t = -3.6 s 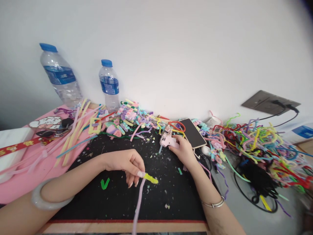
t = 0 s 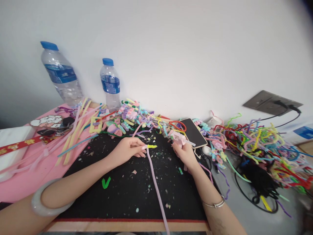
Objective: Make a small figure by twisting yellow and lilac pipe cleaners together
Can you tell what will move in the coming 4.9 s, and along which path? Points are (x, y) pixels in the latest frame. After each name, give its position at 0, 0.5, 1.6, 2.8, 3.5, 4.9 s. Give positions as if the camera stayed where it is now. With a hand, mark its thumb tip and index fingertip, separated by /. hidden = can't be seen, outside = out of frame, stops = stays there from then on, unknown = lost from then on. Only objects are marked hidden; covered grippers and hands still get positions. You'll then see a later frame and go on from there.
yellow and lilac pipe cleaner figure: (148, 149) (149, 150) (150, 151) (153, 157) (154, 161) (153, 156)
pink hot glue gun: (177, 138) (169, 138) stops
left hand: (147, 147)/(146, 149) (148, 147)/(147, 150) (151, 150)/(148, 152) (151, 157)/(149, 161) (151, 159)/(152, 164) (151, 153)/(150, 163)
right hand: (173, 143)/(170, 141) (174, 146)/(173, 135) (154, 161)/(154, 162) (159, 153)/(161, 158) (158, 152)/(161, 158) (160, 155)/(161, 159)

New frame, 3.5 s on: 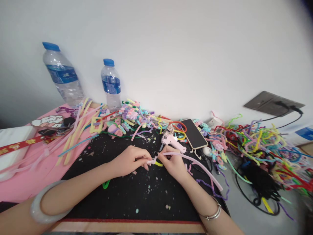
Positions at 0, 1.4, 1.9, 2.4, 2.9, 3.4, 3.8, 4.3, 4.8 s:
yellow and lilac pipe cleaner figure: (154, 161) (153, 156) (154, 156) (155, 160) (154, 159) (151, 148) (149, 148) (151, 156) (149, 150)
pink hot glue gun: (170, 140) (170, 140) (170, 140) (170, 140) (170, 140) (169, 139) (169, 138) (180, 136) (175, 146)
left hand: (151, 160)/(152, 164) (152, 153)/(150, 163) (152, 157)/(149, 164) (151, 163)/(148, 171) (152, 159)/(151, 166) (148, 147)/(147, 154) (144, 143)/(147, 145) (148, 152)/(149, 158) (147, 149)/(146, 155)
right hand: (158, 153)/(162, 159) (160, 155)/(161, 160) (160, 155)/(161, 160) (159, 153)/(161, 159) (159, 155)/(158, 159) (173, 146)/(170, 135) (173, 146)/(174, 134) (177, 142)/(176, 136) (170, 153)/(168, 145)

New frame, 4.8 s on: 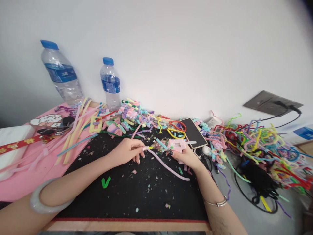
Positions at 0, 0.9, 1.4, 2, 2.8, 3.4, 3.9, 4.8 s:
yellow and lilac pipe cleaner figure: (149, 149) (149, 150) (149, 150) (149, 151) (150, 151) (152, 157) (153, 162) (154, 165)
pink hot glue gun: (175, 146) (172, 148) (173, 148) (172, 148) (171, 138) stops
left hand: (147, 148)/(146, 154) (147, 149)/(144, 156) (147, 149)/(144, 156) (147, 150)/(144, 157) (149, 151)/(146, 157) (151, 157)/(146, 165) (149, 164)/(145, 171) (152, 165)/(151, 168)
right hand: (170, 152)/(168, 145) (168, 155)/(164, 149) (168, 154)/(165, 148) (168, 153)/(165, 152) (168, 148)/(172, 134) (159, 157)/(157, 160) (160, 156)/(159, 161) (159, 155)/(162, 162)

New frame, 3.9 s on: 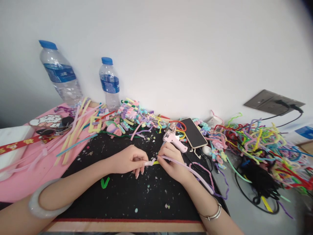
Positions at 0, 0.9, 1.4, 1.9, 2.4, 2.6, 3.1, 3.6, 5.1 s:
yellow and lilac pipe cleaner figure: (153, 163) (153, 165) (154, 167) (154, 166) (153, 152) (153, 153) (153, 154) stops
left hand: (148, 164)/(144, 171) (152, 165)/(151, 168) (153, 169)/(151, 172) (152, 167)/(151, 170) (150, 154)/(150, 157) (150, 154)/(150, 158) (151, 156)/(150, 159) (151, 156)/(150, 159) (151, 157)/(148, 161)

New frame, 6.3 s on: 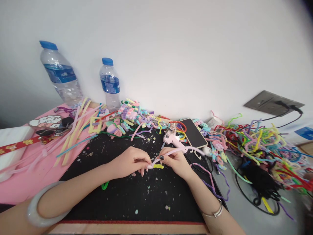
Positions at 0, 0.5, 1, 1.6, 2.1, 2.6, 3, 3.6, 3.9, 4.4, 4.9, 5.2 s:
yellow and lilac pipe cleaner figure: (153, 166) (154, 168) (154, 168) (153, 155) (152, 151) (153, 149) (154, 149) (155, 145) (152, 147) (151, 151) (151, 153) (151, 153)
left hand: (151, 164)/(151, 169) (152, 167)/(151, 173) (150, 168)/(151, 173) (152, 156)/(150, 160) (151, 152)/(149, 156) (150, 151)/(149, 155) (150, 152)/(149, 158) (145, 143)/(146, 153) (147, 148)/(145, 156) (145, 149)/(142, 157) (150, 151)/(150, 149) (150, 152)/(151, 151)
right hand: (160, 157)/(159, 161) (155, 161)/(157, 166) (156, 159)/(157, 165) (160, 153)/(159, 160) (159, 157)/(158, 162) (162, 154)/(159, 159) (163, 150)/(160, 157) (166, 148)/(162, 156) (161, 152)/(158, 160) (164, 150)/(159, 148) (159, 154)/(158, 158) (158, 153)/(159, 159)

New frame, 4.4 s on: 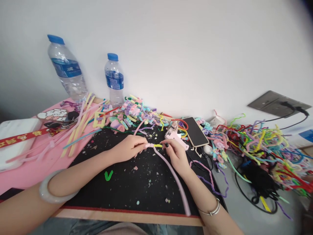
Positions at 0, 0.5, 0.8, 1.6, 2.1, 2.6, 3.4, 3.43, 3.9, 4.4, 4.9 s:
yellow and lilac pipe cleaner figure: (153, 146) (154, 148) (153, 149) (153, 143) (150, 142) (149, 140) (149, 140) (149, 140) (149, 139) (151, 140) (153, 143)
pink hot glue gun: (174, 136) (174, 136) (174, 136) (173, 135) (182, 134) (172, 144) (172, 144) (172, 144) (177, 139) (170, 137) (171, 136)
left hand: (148, 144)/(144, 152) (152, 146)/(152, 144) (153, 147)/(153, 146) (150, 142)/(149, 143) (146, 138)/(148, 141) (145, 136)/(145, 141) (146, 137)/(145, 141) (146, 137)/(145, 141) (146, 137)/(145, 141) (146, 136)/(146, 141) (150, 142)/(148, 148)
right hand: (165, 146)/(160, 144) (161, 149)/(160, 154) (160, 149)/(160, 155) (174, 142)/(176, 132) (177, 139)/(177, 133) (167, 149)/(165, 145) (167, 149)/(164, 144) (167, 149)/(164, 144) (171, 143)/(169, 139) (168, 147)/(170, 134) (161, 149)/(162, 152)

